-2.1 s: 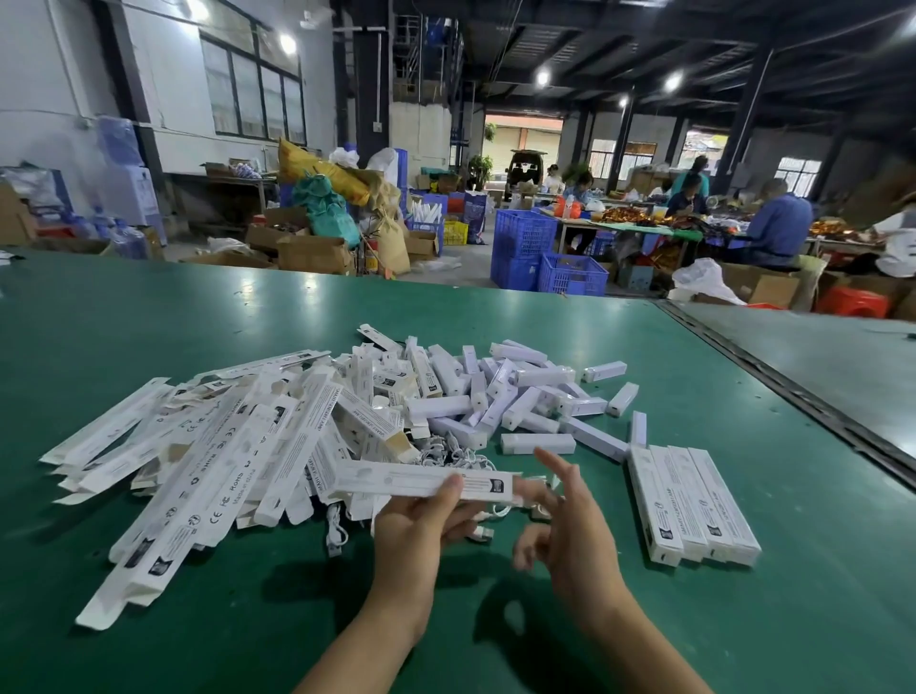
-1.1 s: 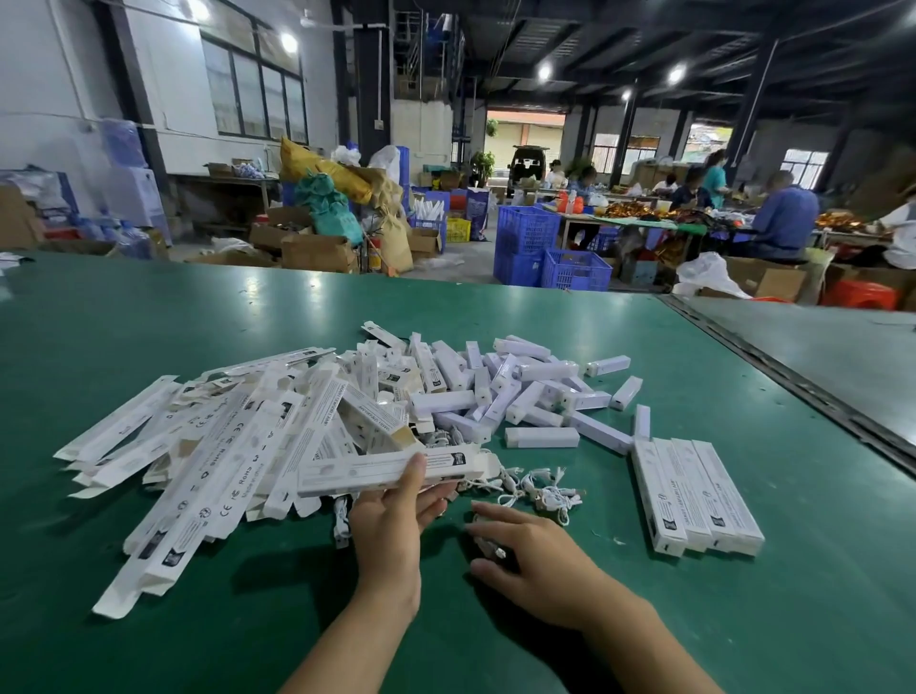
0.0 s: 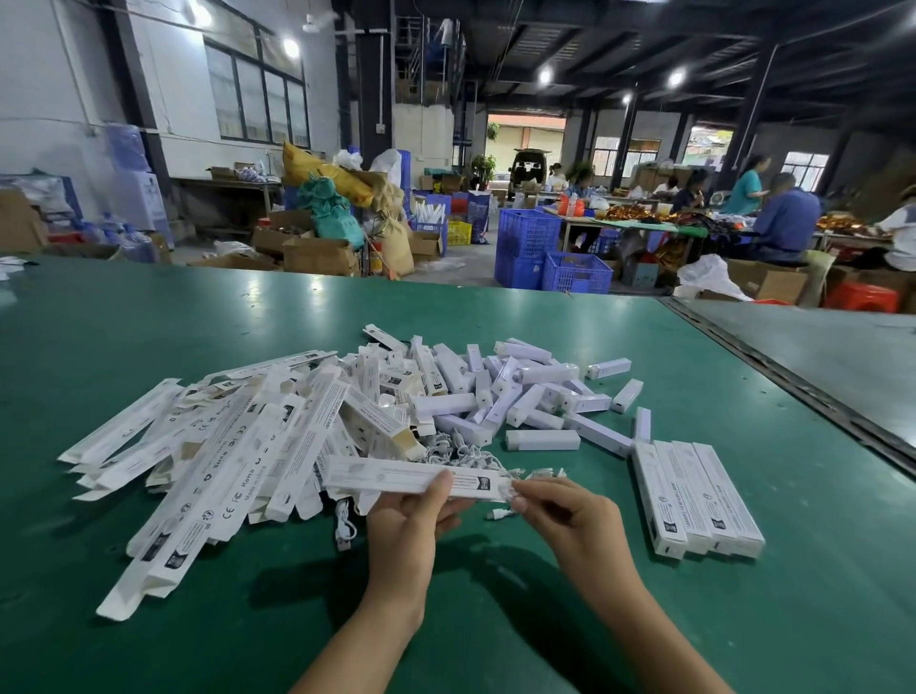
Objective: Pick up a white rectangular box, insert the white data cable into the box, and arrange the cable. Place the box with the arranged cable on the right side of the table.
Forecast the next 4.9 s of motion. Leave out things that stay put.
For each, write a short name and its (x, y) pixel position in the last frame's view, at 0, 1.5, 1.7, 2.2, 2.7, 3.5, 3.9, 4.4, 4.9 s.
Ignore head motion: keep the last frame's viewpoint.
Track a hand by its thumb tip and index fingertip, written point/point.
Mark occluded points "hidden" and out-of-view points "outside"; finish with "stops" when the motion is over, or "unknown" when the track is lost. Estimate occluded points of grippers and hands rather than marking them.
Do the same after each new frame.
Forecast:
white rectangular printed box: (418, 479) (446, 453) (460, 442) (463, 456) (454, 455) (457, 458) (460, 460) (457, 437) (553, 441)
left hand: (442, 475)/(440, 465) (472, 484)/(414, 432) (491, 499)/(489, 446) (500, 506)/(497, 461) (480, 495)/(486, 463) (480, 493)/(493, 470) (492, 501)/(500, 478) (487, 494)/(505, 466) (477, 500)/(480, 470)
right hand: (513, 507)/(510, 490) (500, 520)/(510, 512) (501, 515)/(512, 507) (508, 506)/(515, 516) (488, 545)/(483, 500) (505, 510)/(504, 505) (502, 511)/(509, 490) (495, 505)/(498, 494) (566, 487)/(577, 464)

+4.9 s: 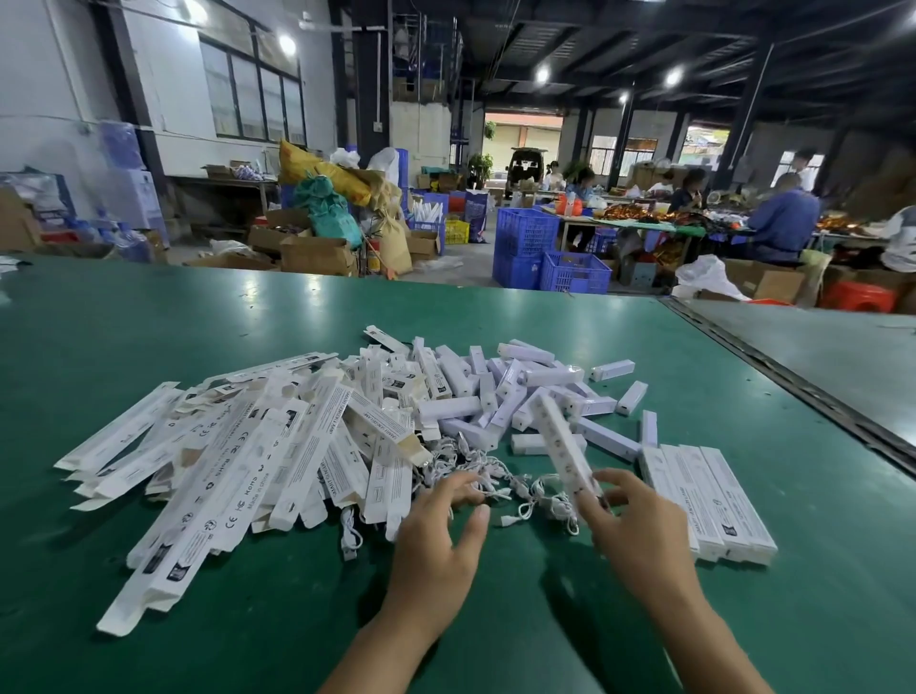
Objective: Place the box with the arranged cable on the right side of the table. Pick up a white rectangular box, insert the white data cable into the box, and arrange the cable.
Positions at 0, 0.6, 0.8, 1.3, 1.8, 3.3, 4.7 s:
white rectangular printed box: (564, 448) (616, 474) (632, 479) (651, 480) (655, 506) stops
white rectangular printed box: (398, 494) (402, 474) (400, 477) (398, 451) (516, 454) (452, 534) (462, 454)
left hand: (486, 508)/(490, 478) (423, 516)/(421, 487) (405, 520)/(414, 482) (407, 491)/(409, 464) (472, 491)/(475, 462) (412, 465)/(442, 462) (513, 533)/(500, 471)
right hand: (575, 493)/(586, 470) (589, 508)/(584, 499) (579, 506)/(594, 497) (568, 497)/(570, 477) (528, 498)/(522, 477) (488, 574)/(471, 510) (527, 518)/(502, 494)

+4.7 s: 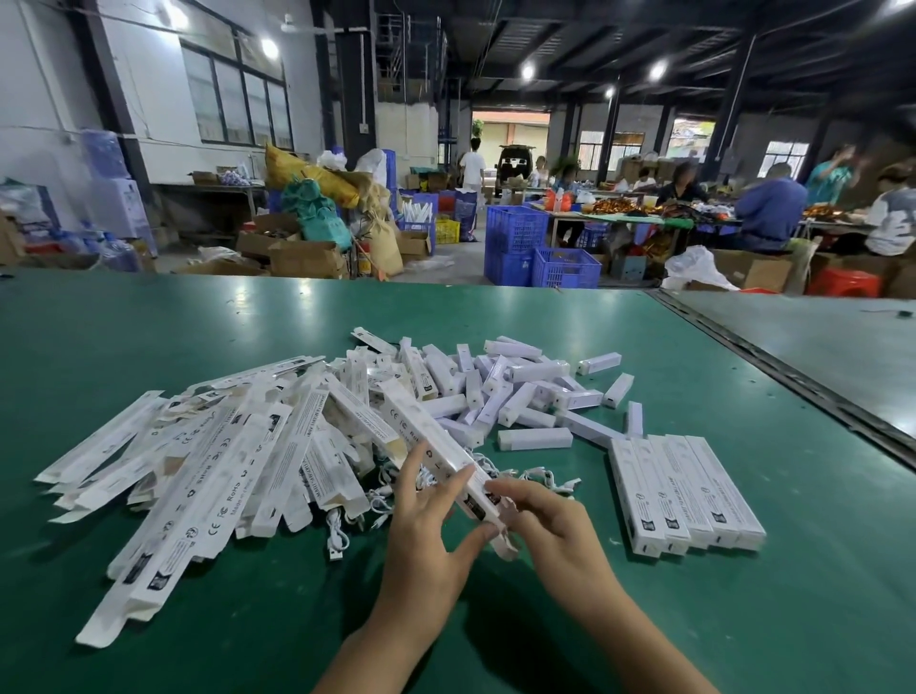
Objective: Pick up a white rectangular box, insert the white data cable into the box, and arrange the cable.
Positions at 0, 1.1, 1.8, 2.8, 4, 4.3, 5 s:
white rectangular printed box: (441, 451) (451, 461) (450, 462) (483, 469) (369, 468) (370, 468) (380, 474)
small white light bar: (461, 432) (461, 432) (461, 432) (461, 432) (461, 432) (454, 433) (507, 499)
left hand: (496, 527)/(480, 466) (475, 506)/(472, 492) (466, 501)/(479, 490) (479, 510)/(478, 505) (408, 469)/(409, 486) (404, 467)/(409, 482) (426, 471)/(421, 479)
right hand: (510, 512)/(484, 489) (504, 541)/(481, 513) (491, 513)/(487, 503) (500, 530)/(491, 478) (454, 456)/(455, 438) (462, 451)/(460, 433) (548, 504)/(549, 501)

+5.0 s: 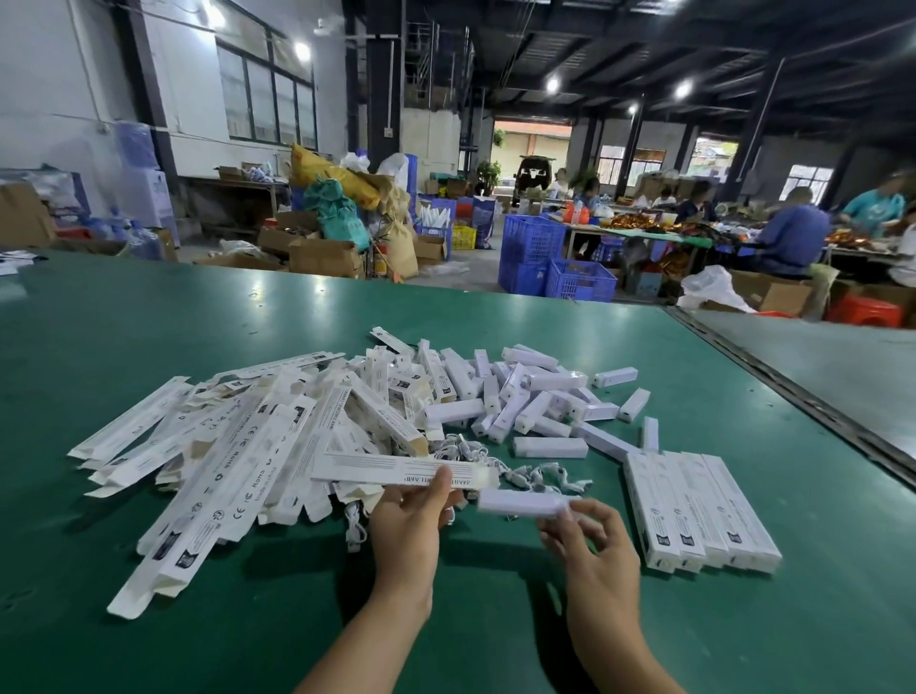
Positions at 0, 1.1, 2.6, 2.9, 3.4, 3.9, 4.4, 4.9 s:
white rectangular printed box: (401, 471) (409, 475) (443, 491) (454, 496) (444, 490) (460, 499) (439, 492) (443, 493)
left hand: (447, 471)/(440, 479) (462, 483)/(453, 489) (494, 515)/(486, 499) (506, 522)/(491, 491) (497, 515)/(487, 495) (515, 523)/(502, 503) (492, 505)/(479, 543) (492, 505)/(477, 528)
right hand: (565, 512)/(566, 509) (558, 508)/(569, 515) (538, 514)/(530, 508) (532, 523)/(540, 516) (538, 519)/(525, 488) (528, 519)/(522, 477) (584, 510)/(573, 462) (559, 510)/(550, 500)

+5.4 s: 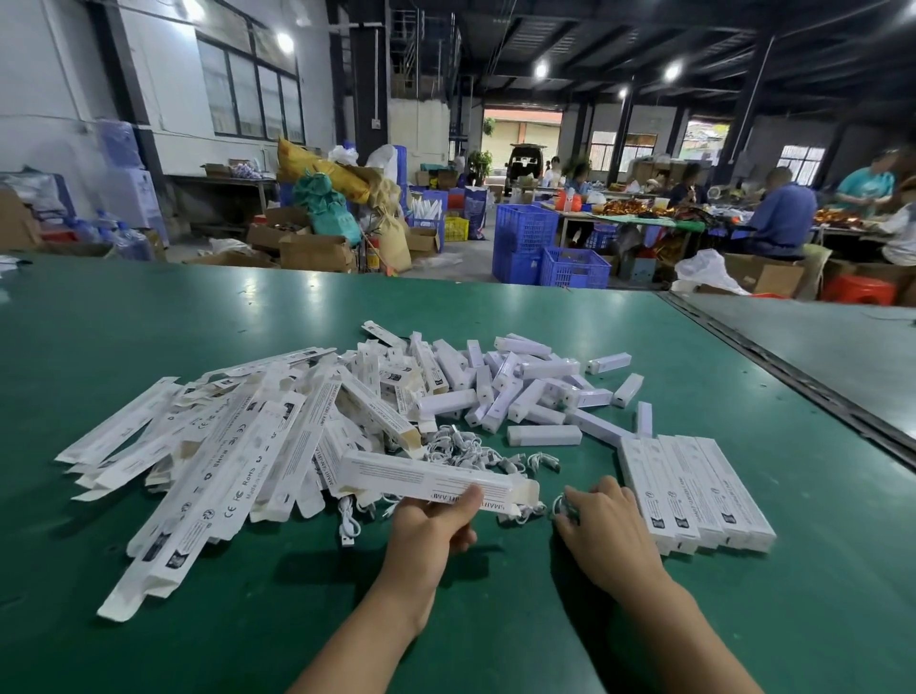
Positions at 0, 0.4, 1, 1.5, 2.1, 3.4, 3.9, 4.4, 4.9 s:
white rectangular printed box: (431, 482) (415, 477) (410, 472) (417, 473) (424, 476) (457, 455) (460, 452) (460, 443) (470, 454)
coiled white data cable: (560, 505) (549, 483) (520, 475) (512, 503) (514, 492) hidden hidden hidden hidden
left hand: (485, 493)/(472, 522) (466, 482)/(455, 509) (460, 474)/(455, 505) (469, 479)/(460, 506) (474, 481)/(463, 509) (497, 500)/(483, 442) (506, 506)/(487, 442) (488, 499)/(475, 441) (494, 492)/(496, 445)
right hand: (561, 508)/(569, 520) (547, 487)/(546, 473) (518, 496)/(523, 468) (491, 526)/(498, 491) (506, 496)/(515, 483) (499, 507)/(522, 515) (503, 504)/(500, 509) (507, 548)/(490, 506) (487, 524)/(497, 498)

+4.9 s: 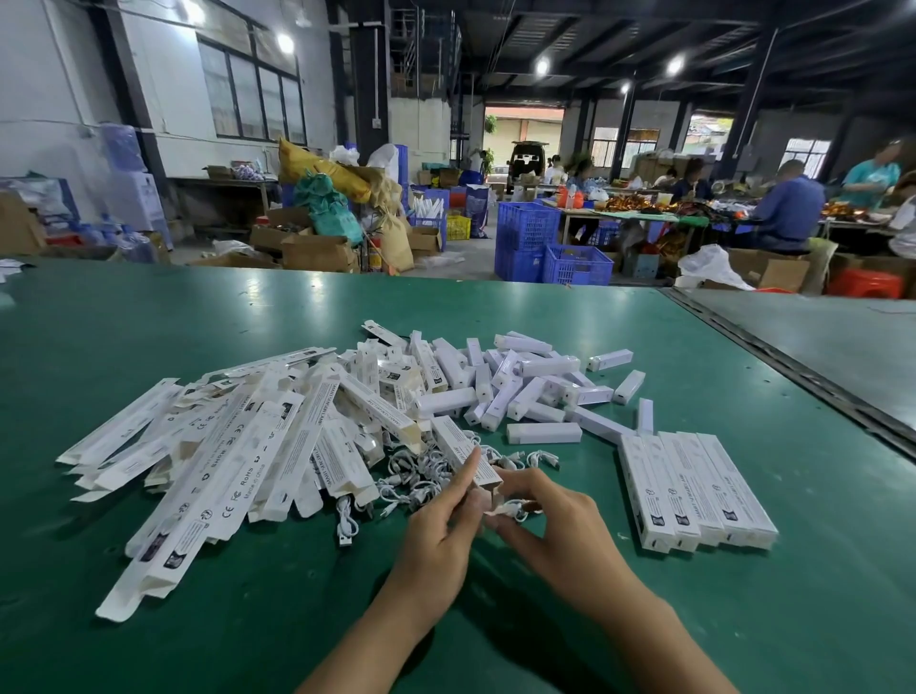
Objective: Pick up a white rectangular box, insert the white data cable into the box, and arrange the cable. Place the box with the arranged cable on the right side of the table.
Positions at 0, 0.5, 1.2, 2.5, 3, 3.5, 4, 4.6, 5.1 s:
white rectangular printed box: (465, 452) (464, 453) (460, 454) (457, 457) (465, 461) (468, 456) (511, 443) (577, 442) (577, 458)
left hand: (489, 490)/(491, 443) (486, 489)/(496, 450) (487, 489)/(499, 456) (483, 491)/(492, 481) (494, 505)/(489, 494) (494, 497)/(494, 493) (506, 508)/(513, 468) (490, 517)/(486, 471) (366, 489)/(333, 463)
right hand: (483, 522)/(493, 496) (485, 521)/(491, 498) (487, 513)/(492, 484) (495, 511)/(494, 504) (489, 517)/(496, 509) (484, 517)/(493, 515) (496, 494)/(515, 479) (581, 475)/(593, 461) (545, 491)/(540, 485)

